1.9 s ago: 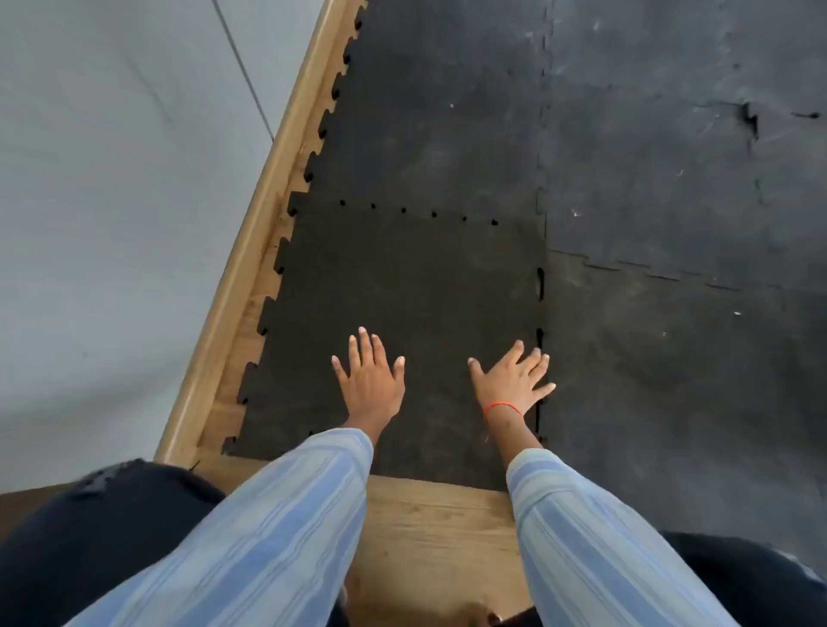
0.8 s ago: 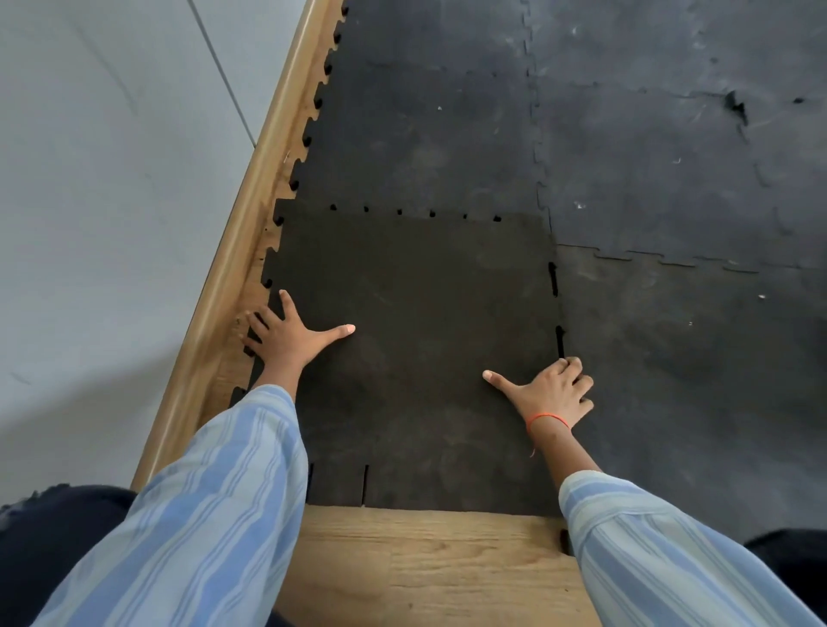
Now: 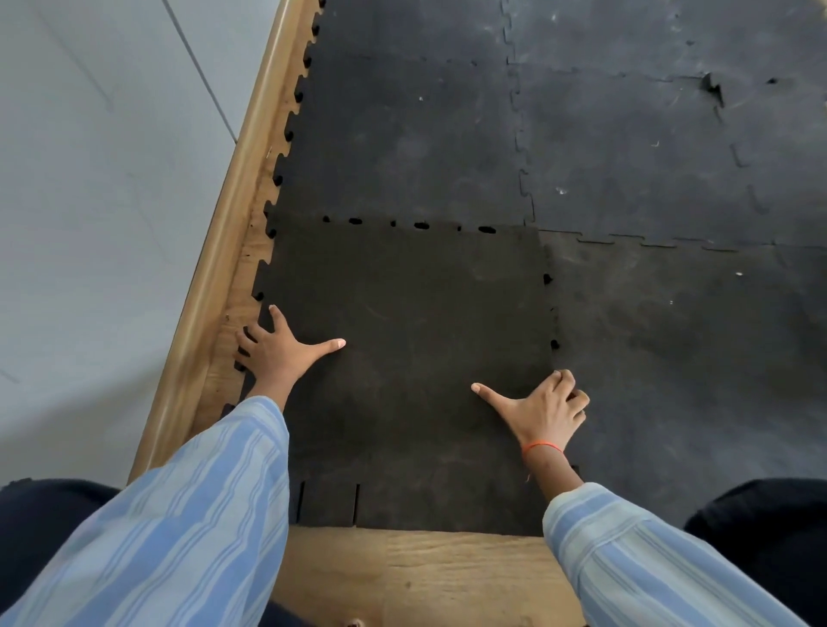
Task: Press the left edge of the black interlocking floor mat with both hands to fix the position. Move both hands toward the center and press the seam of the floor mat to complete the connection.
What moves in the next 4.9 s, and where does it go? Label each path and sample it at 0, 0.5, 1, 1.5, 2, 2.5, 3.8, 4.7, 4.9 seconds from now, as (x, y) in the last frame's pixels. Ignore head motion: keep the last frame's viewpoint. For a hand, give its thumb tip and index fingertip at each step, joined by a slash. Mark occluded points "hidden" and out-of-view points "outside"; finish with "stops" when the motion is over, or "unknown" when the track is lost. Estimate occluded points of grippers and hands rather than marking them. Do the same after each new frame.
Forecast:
left hand: (340, 340)/(269, 306) (338, 335)/(265, 307) (336, 336)/(263, 308) (333, 338)/(260, 309) (367, 335)/(302, 315) (436, 345)/(384, 313) (455, 360)/(406, 323) stops
right hand: (474, 387)/(560, 383) (478, 371)/(551, 377) (481, 372)/(549, 375) (479, 378)/(547, 373) (483, 390)/(553, 381) (484, 391)/(553, 381) (467, 422)/(549, 389) (490, 404)/(550, 389) (483, 401)/(546, 383)

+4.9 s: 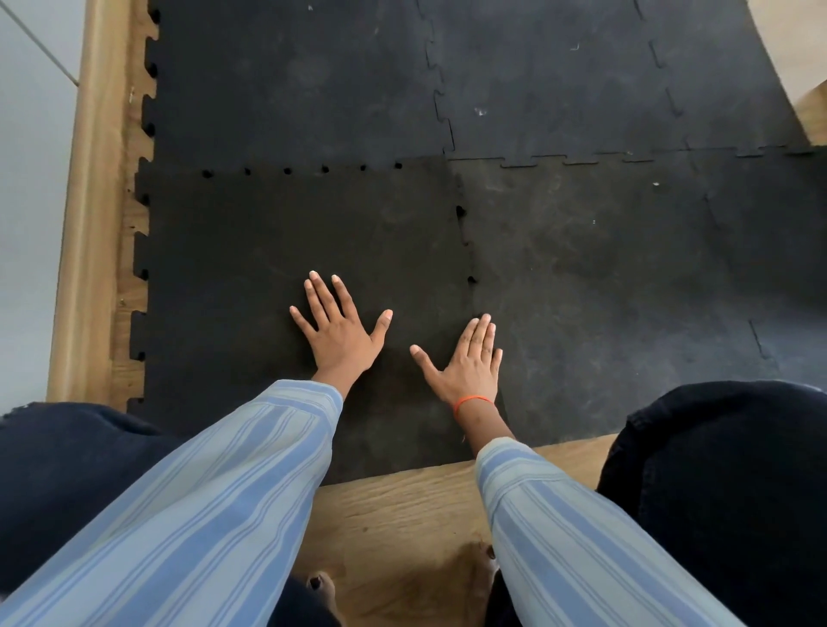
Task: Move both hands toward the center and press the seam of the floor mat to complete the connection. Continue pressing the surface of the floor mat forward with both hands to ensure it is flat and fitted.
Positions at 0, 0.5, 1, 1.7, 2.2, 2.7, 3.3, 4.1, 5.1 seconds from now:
left hand: (386, 310)/(330, 279) (387, 311)/(330, 280) (386, 310)/(330, 280) (388, 309)/(329, 278) (400, 307)/(341, 237) (402, 305)/(342, 234) (384, 245)/(345, 196) (294, 213)/(264, 178) (274, 216)/(197, 175)
right hand: (417, 348)/(478, 320) (456, 389)/(508, 375) (454, 356)/(482, 333) (427, 291)/(469, 259) (428, 250)/(461, 218) (417, 227)/(456, 192) (389, 197)/(409, 164) (320, 205)/(339, 173) (362, 206)/(390, 167)

